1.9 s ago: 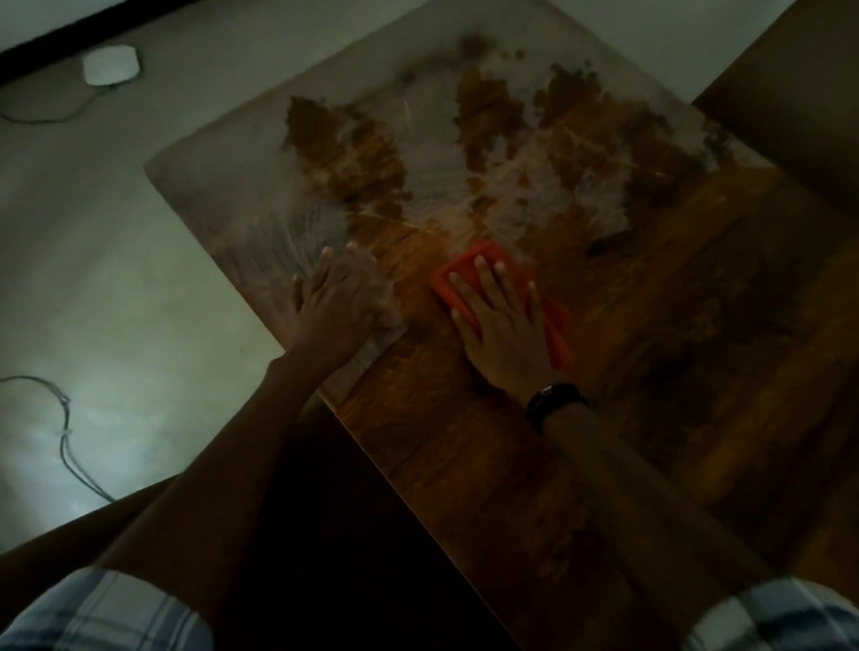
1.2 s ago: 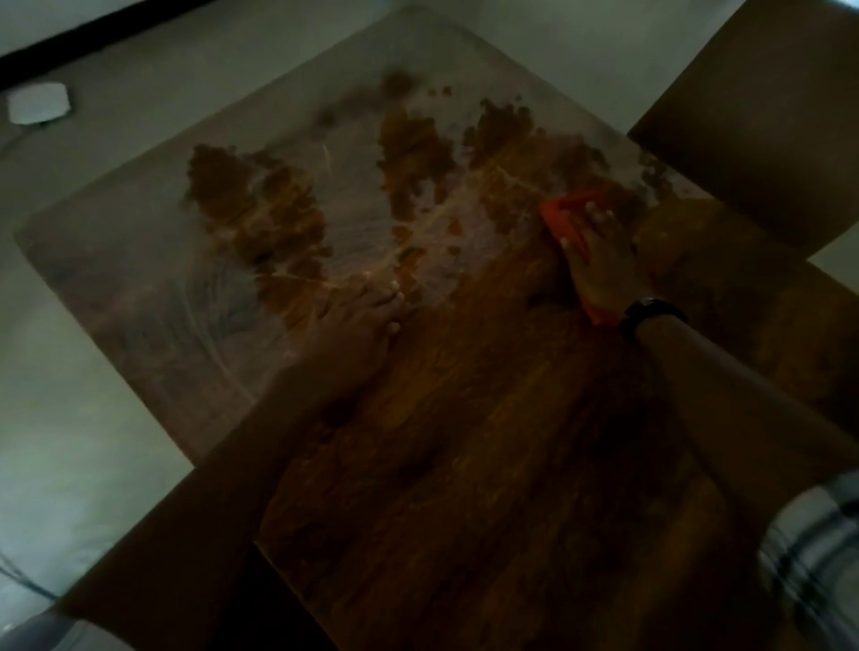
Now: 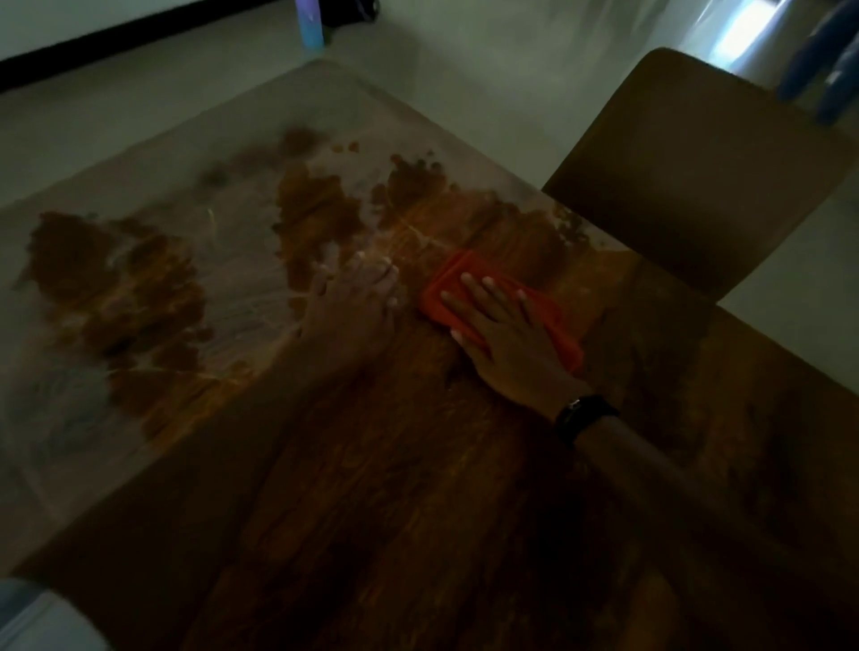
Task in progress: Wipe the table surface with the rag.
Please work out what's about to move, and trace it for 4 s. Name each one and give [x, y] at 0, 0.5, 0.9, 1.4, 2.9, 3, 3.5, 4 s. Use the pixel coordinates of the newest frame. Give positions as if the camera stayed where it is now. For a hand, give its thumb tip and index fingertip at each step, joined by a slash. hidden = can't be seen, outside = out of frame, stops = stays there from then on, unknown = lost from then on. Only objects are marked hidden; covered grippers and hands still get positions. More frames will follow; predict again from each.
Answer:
red-orange rag: [499, 313] [605, 256] [554, 229] [431, 317] [128, 521] [135, 604] [111, 480] [32, 529]
left hand: [397, 298]/[394, 270] [422, 302]/[401, 277] [420, 290]/[401, 281] [159, 427]/[147, 378] outside outside outside outside
right hand: [458, 328]/[449, 289] [587, 242]/[600, 222] [520, 211]/[529, 190] [393, 341]/[385, 292] [39, 586]/[55, 504] outside/[55, 589] [35, 531]/[38, 454] outside

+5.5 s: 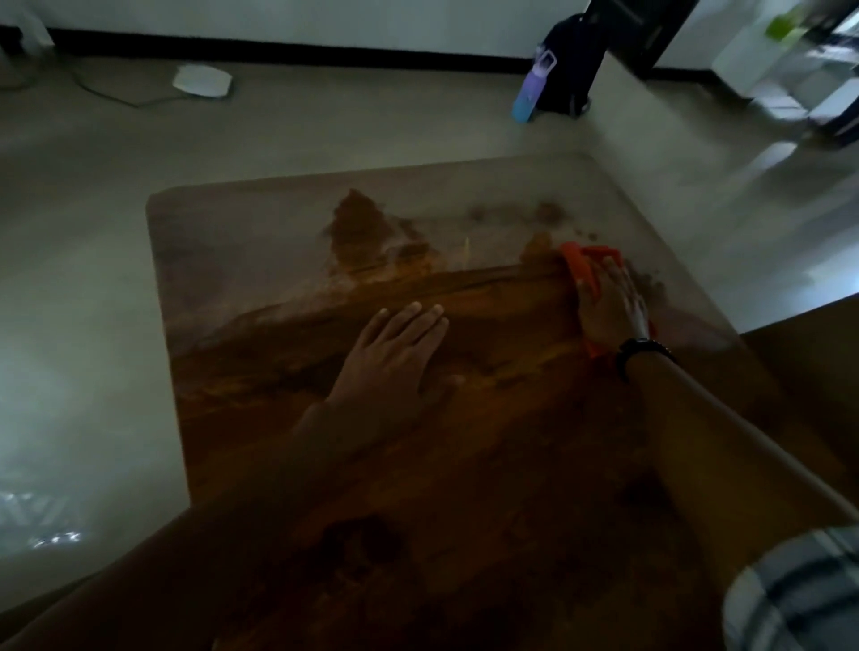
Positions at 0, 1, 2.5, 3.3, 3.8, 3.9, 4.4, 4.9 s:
red-orange rag: [604, 293] [713, 317] [282, 356] [199, 315] [444, 257] [434, 262] [374, 282] [578, 241]
left hand: [465, 373]/[448, 309] [514, 401]/[480, 333] [135, 360]/[147, 332] [84, 383]/[90, 349] [140, 357]/[153, 318] [141, 357]/[153, 317] [308, 359]/[266, 304] [448, 288]/[422, 249]
right hand: [582, 283]/[595, 260] [698, 302]/[702, 291] [238, 370]/[243, 316] [130, 333]/[140, 284] [414, 246]/[432, 221] [398, 249]/[411, 223] [344, 274]/[337, 243] [555, 224]/[565, 210]

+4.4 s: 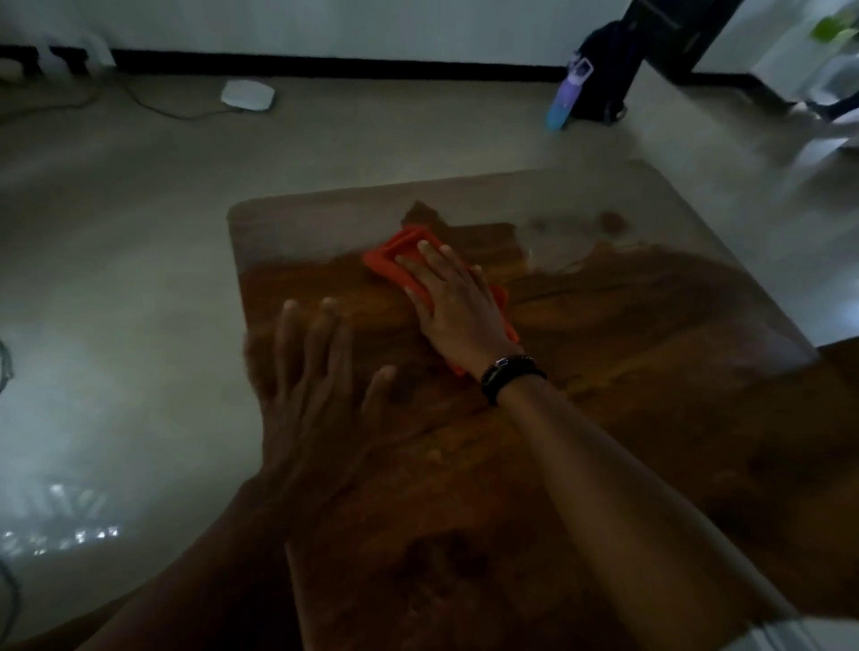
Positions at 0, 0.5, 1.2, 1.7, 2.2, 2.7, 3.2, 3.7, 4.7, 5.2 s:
red-orange rag: [440, 293] [640, 251] [598, 252] [727, 272] [629, 211] [671, 250] [657, 261] [575, 259] [333, 275] [456, 234]
left hand: [387, 371]/[343, 314] [517, 300]/[487, 260] [517, 296]/[487, 249] [519, 295]/[488, 251] [519, 295]/[491, 251] [516, 293]/[486, 251] [514, 292]/[482, 249] [505, 288]/[468, 243] [193, 286]/[206, 289] [191, 288]/[254, 317]
right hand: [412, 285]/[404, 253] [617, 234]/[625, 219] [581, 251]/[571, 217] [689, 258]/[720, 241] [606, 205]/[617, 188] [651, 247]/[660, 223] [638, 259]/[651, 237] [542, 254]/[555, 223] [286, 289]/[291, 243] [434, 236]/[441, 205]

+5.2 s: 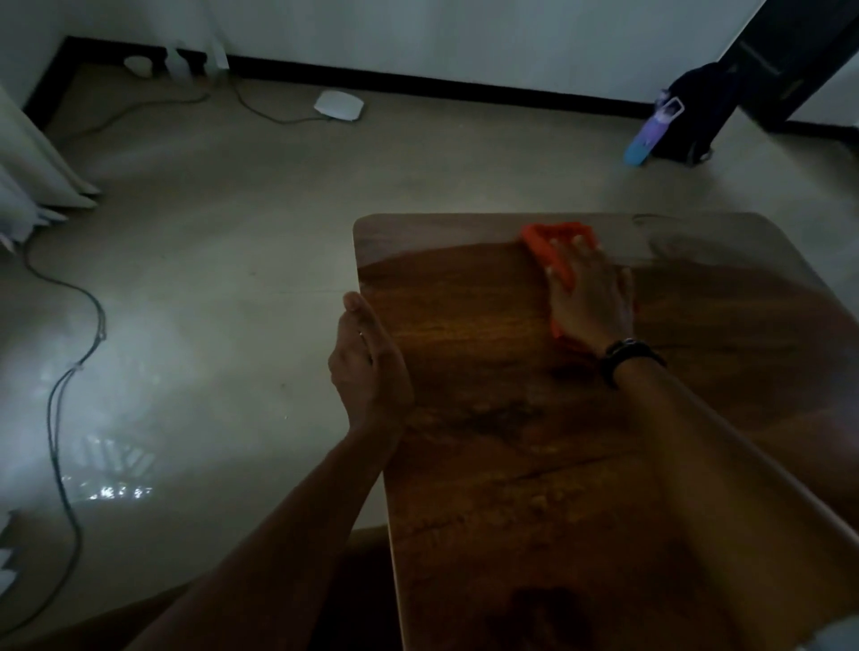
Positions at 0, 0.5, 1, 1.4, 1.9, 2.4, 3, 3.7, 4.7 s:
red-orange rag: [572, 271] [403, 259] [527, 242] [467, 232] [407, 264] [623, 232] [608, 249] [714, 244] [825, 279]
left hand: [345, 297]/[385, 330] [345, 303]/[330, 290] [358, 297]/[370, 282] [368, 300]/[360, 283] [362, 305]/[325, 287] [601, 270]/[566, 228] [613, 280]/[574, 235] [671, 261]/[636, 216] [678, 270]/[642, 236]
right hand: [550, 270]/[559, 240] [376, 266]/[370, 227] [489, 228]/[505, 198] [440, 224]/[448, 188] [372, 285]/[364, 240] [603, 234]/[616, 204] [579, 277]/[584, 230] [677, 233]/[690, 214] [793, 256]/[804, 243]

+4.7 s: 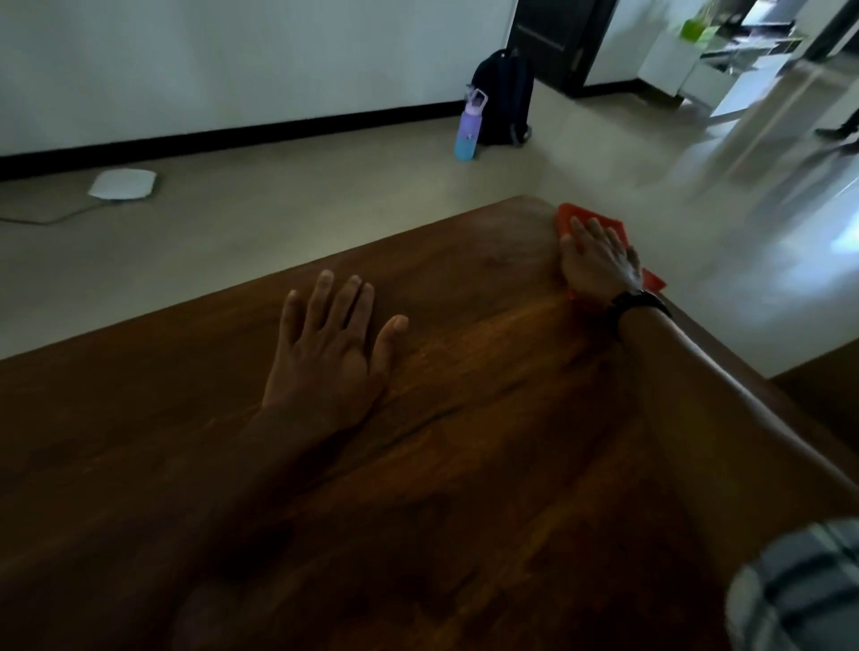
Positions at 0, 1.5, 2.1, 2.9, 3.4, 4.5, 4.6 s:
red-orange rag: [604, 251] [735, 363] [672, 347] outside hidden hidden hidden
left hand: [398, 322]/[368, 278] [391, 322]/[370, 287] [379, 315]/[359, 293] unknown
right hand: [563, 237]/[574, 217] [696, 332]/[717, 311] [618, 337]/[629, 303] outside unknown

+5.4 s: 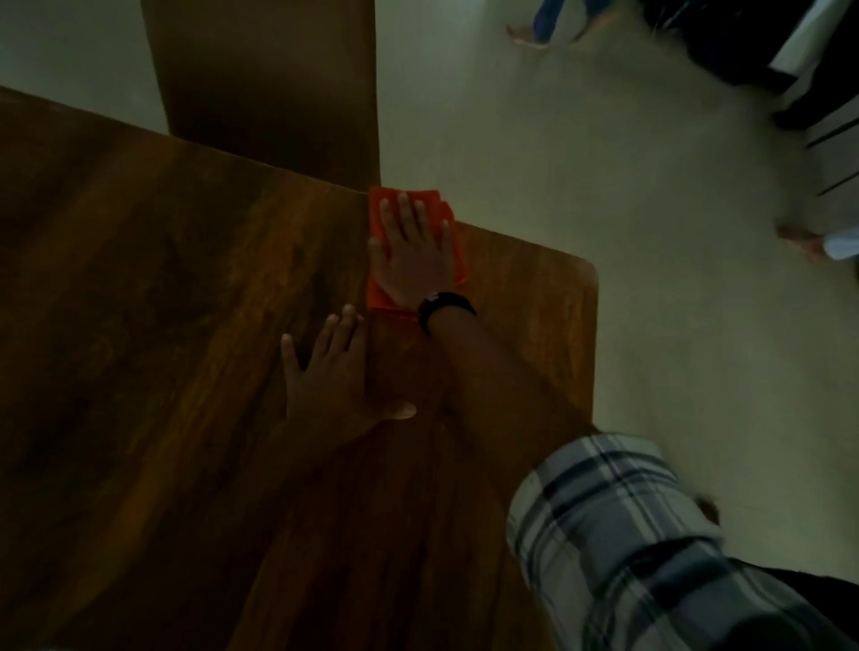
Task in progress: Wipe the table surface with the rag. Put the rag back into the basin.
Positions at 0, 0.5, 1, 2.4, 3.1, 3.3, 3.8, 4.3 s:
red-orange rag: [415, 251] [550, 367] outside hidden hidden hidden hidden hidden
left hand: [418, 405]/[361, 311] [417, 410]/[371, 331] outside unknown
right hand: [376, 240]/[391, 203] [515, 351]/[538, 313] outside unknown

